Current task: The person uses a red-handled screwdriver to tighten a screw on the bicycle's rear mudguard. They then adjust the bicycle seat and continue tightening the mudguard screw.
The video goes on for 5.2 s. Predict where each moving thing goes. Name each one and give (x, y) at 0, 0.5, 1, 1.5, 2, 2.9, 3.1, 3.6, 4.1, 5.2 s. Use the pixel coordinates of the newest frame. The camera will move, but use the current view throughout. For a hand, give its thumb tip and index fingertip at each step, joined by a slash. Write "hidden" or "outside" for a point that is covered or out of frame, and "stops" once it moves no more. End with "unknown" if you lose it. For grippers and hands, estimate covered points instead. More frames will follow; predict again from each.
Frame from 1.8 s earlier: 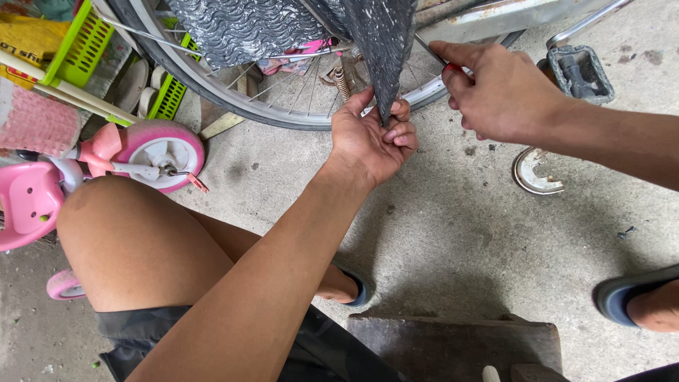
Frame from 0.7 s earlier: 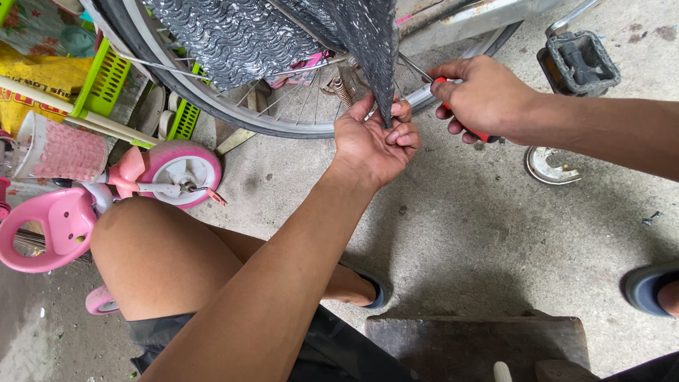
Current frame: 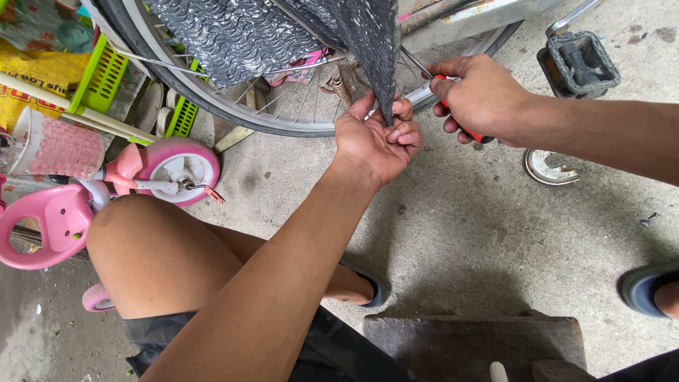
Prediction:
red-handled screwdriver: (440, 82) (439, 85) (437, 86) (436, 94) (445, 100) (451, 97) (451, 94) (448, 100) (448, 95) (438, 103)
paint-speckled black rubber mat: (299, 28) (297, 30) (296, 30) (300, 23) (305, 22) (306, 26) (306, 25) (306, 24) (304, 23) (313, 28)
left hand: (371, 96)/(390, 100) (369, 97)/(390, 104) (368, 99)/(386, 102) (371, 99)/(390, 101) (387, 92)/(413, 84) (408, 77)/(414, 58) (407, 72)/(424, 62) (402, 74)/(404, 55) (402, 63)/(413, 50) (386, 63)/(382, 49)
right hand: (434, 86)/(432, 72) (433, 84)/(430, 70) (430, 81)/(425, 72) (428, 86)/(422, 78) (436, 79)/(423, 90) (445, 72)/(437, 88) (444, 73)/(439, 77) (438, 80)/(433, 89) (440, 87)/(432, 90) (434, 84)/(423, 116)

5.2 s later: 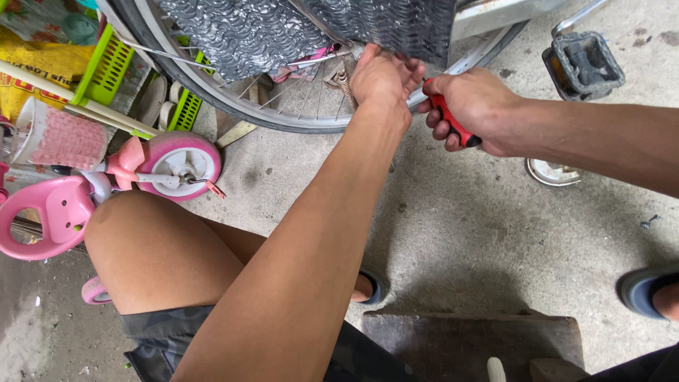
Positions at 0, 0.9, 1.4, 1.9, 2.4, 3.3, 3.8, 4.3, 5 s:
red-handled screwdriver: (437, 100) (453, 89) (439, 94) (471, 79) outside hidden hidden hidden hidden
paint-speckled black rubber mat: (313, 23) (302, 34) (298, 31) outside outside stops
left hand: (386, 60)/(382, 45) (349, 61)/(382, 75) (351, 63)/(380, 79) (402, 69)/(416, 73) outside/(457, 32) unknown
right hand: (433, 82)/(422, 113) (450, 85)/(444, 112) (434, 93)/(434, 124) (460, 64)/(456, 102) outside unknown

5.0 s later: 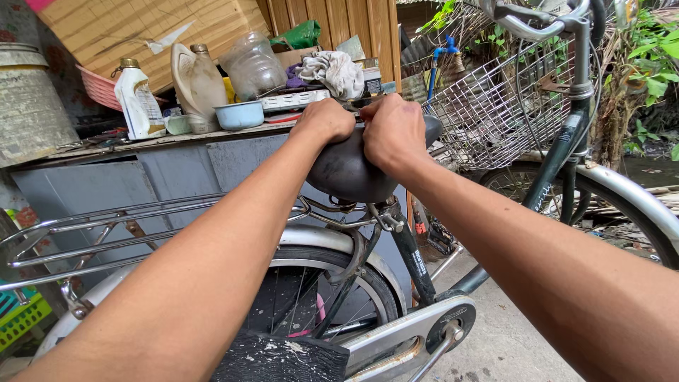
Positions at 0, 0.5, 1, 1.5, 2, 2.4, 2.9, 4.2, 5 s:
red-handled screwdriver: (361, 112) hidden hidden hidden hidden hidden (376, 94) (418, 355) outside
black and yellow screwdriver: hidden hidden hidden hidden hidden (314, 105) (290, 133) (327, 252) (317, 369)
paint-speckled black rubber mat: (276, 361) (276, 361) (276, 361) (276, 361) (276, 361) (276, 361) (276, 361) (276, 361) (206, 368)
left hand: (341, 122)/(333, 118) (350, 119)/(342, 116) (362, 126)/(361, 122) (355, 106)/(345, 110) (332, 86)/(327, 101) (307, 81)/(313, 100) (277, 118)/(290, 130) (340, 267)/(354, 275) outside
right hand: (373, 121)/(364, 111) (380, 120)/(373, 110) (394, 118)/(389, 107) (392, 102)/(385, 100) (392, 101)/(383, 100) (396, 97)/(385, 96) (387, 99)/(378, 96) (412, 361)/(407, 352) outside

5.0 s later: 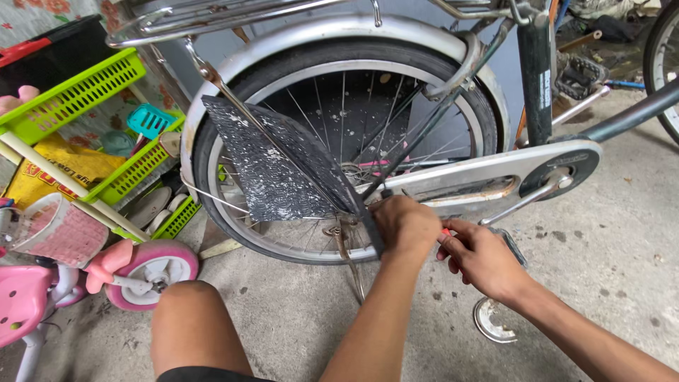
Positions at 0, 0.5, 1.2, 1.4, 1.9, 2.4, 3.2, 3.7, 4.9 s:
red-handled screwdriver: (443, 232) (434, 245) (433, 242) (431, 256) (428, 250) (420, 259) (417, 256) (413, 261) (409, 263)
black and yellow screwdriver: (386, 193) (376, 212) (369, 218) (372, 219) (368, 221) (369, 223) stops
paint-speckled black rubber mat: (292, 170) (298, 180) (301, 185) (297, 184) (304, 181) (299, 184) (304, 192) stops
left hand: (420, 208)/(388, 210) (388, 231)/(368, 224) (388, 250)/(361, 227) (387, 248)/(363, 230) (376, 249)/(373, 241) (372, 248)/(367, 238) (365, 252)/(368, 251) (375, 248)/(380, 251) (372, 246)/(375, 250)
right hand: (437, 234)/(435, 235) (431, 251)/(433, 239) (428, 244)/(428, 240) (428, 258)/(426, 254) (427, 253)/(423, 251) (419, 257)/(414, 257) (421, 256)/(412, 254) (416, 258)/(407, 263) (413, 262)/(408, 266)

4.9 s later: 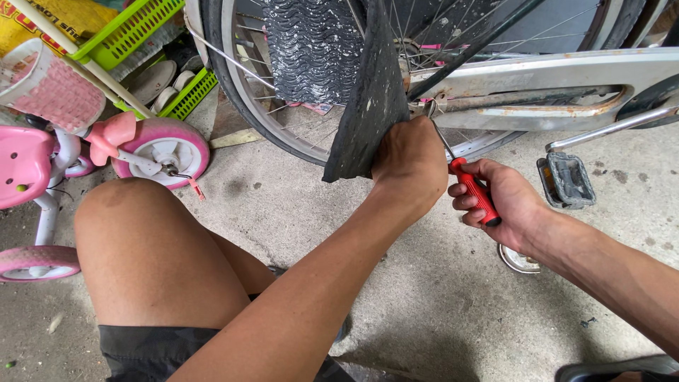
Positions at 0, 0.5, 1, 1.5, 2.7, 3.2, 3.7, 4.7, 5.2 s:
red-handled screwdriver: (460, 170) (464, 167) (461, 167) (461, 187) (462, 209) (464, 212) (465, 210) (458, 218) (459, 211)
left hand: (423, 141)/(423, 148) (426, 141)/(427, 150) (425, 140)/(427, 147) (430, 145)/(430, 150) (433, 150)/(432, 151) (443, 141)/(437, 142) (439, 132)/(436, 139) (437, 114)/(439, 132) (444, 130)/(439, 136)
right hand: (465, 169)/(457, 174) (467, 165)/(459, 170) (471, 165)/(473, 175) (458, 170)/(446, 161) (445, 167)/(439, 177) (447, 176)/(439, 183) (451, 169)/(434, 176) (438, 179)/(434, 188) (461, 180)/(443, 181)

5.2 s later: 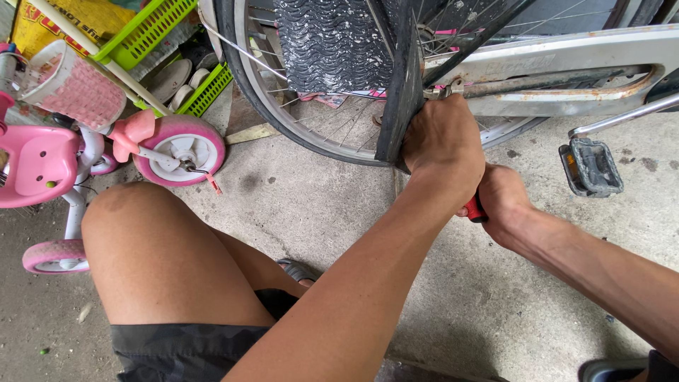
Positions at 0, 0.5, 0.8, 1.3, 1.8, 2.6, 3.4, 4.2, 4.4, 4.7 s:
red-handled screwdriver: (474, 207) (471, 171) (472, 169) (471, 193) (472, 194) (474, 195) (478, 160) (485, 154) (498, 166) hidden
left hand: (457, 123)/(452, 129) (440, 101)/(446, 127) (443, 102)/(445, 123) (443, 95)/(456, 132) (450, 91)/(458, 126) (450, 90)/(466, 130) (448, 90)/(461, 129) (452, 87)/(468, 127) (457, 86)/(475, 129) (455, 84)/(470, 121)
right hand: (476, 174)/(457, 176) (484, 156)/(466, 164) (479, 154)/(469, 166) (470, 158)/(452, 163) (462, 172)/(450, 177) (484, 168)/(460, 167) (482, 161)/(475, 169) (481, 154)/(480, 145) (512, 147)/(488, 137) (480, 166)/(475, 154)

